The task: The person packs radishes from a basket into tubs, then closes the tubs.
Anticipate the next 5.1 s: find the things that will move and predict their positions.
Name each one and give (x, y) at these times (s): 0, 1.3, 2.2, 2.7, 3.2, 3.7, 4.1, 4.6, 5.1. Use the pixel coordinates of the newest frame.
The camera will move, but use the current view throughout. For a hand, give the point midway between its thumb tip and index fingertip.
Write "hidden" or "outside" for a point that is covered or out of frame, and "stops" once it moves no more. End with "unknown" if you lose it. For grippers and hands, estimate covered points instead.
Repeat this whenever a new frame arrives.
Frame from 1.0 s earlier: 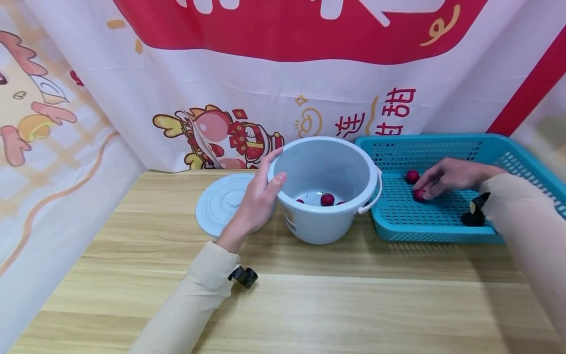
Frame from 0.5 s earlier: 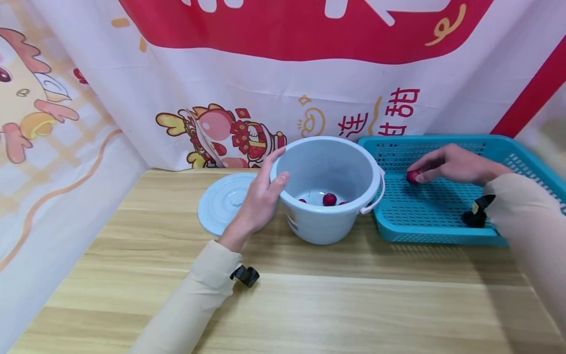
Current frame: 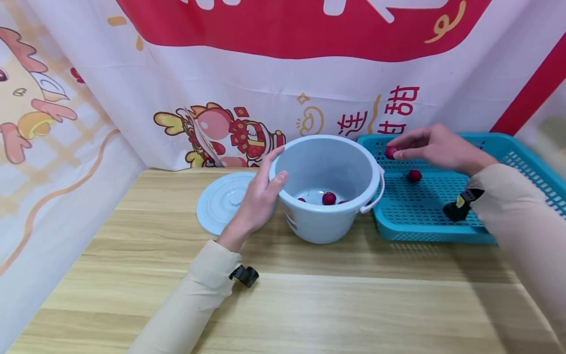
small red radish: (391, 152) (343, 146) (341, 152) (334, 191) hidden hidden hidden hidden hidden
right hand: (385, 151) (339, 147) (338, 154) (337, 154) (341, 152) (376, 140) (399, 149) (408, 165) (407, 172)

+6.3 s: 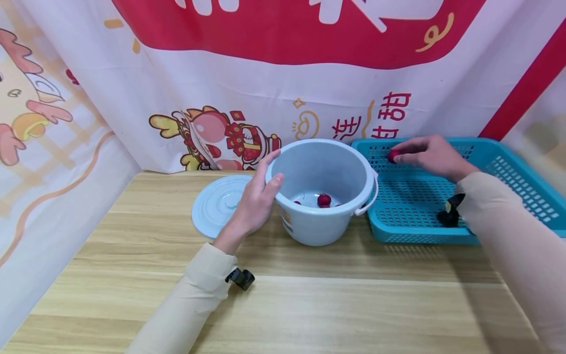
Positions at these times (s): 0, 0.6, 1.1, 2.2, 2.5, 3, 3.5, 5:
small red radish: (394, 156) (381, 139) (360, 137) (319, 156) (316, 162) (316, 167) (317, 168) (305, 193)
right hand: (386, 153) (376, 135) (355, 134) (316, 156) (313, 162) (312, 168) (313, 167) (312, 151)

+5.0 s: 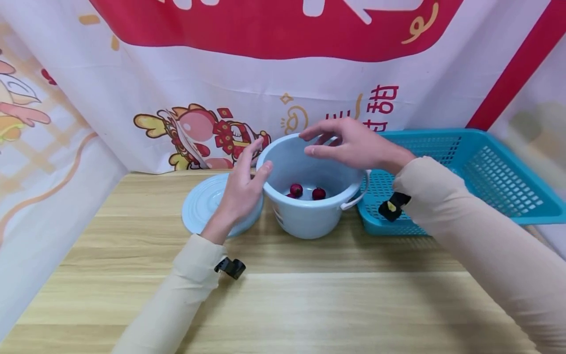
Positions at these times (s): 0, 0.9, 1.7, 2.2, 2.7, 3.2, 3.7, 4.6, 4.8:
round light blue tub lid: (222, 205) (222, 205) (222, 205) (222, 205) (218, 206) (217, 207) (213, 208) (201, 193) (193, 187)
left hand: (263, 149) (198, 156) (184, 181) (191, 191) (195, 196) (192, 191) (175, 190) (165, 179) (162, 172)
right hand: (300, 147) (220, 146) (201, 173) (215, 194) (216, 200) (216, 199) (216, 193) (210, 179) (203, 174)

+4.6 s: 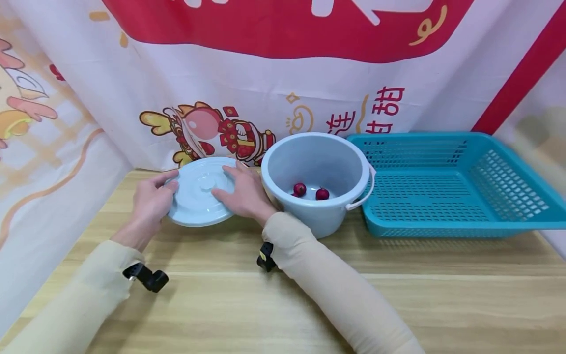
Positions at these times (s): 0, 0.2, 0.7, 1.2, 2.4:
round light blue tub lid: (207, 190) (199, 183) (196, 165) (223, 153) (312, 161)
left hand: (171, 175) (169, 169) (165, 147) (205, 139) (294, 150)
right hand: (216, 177) (209, 171) (198, 154) (225, 144) (315, 157)

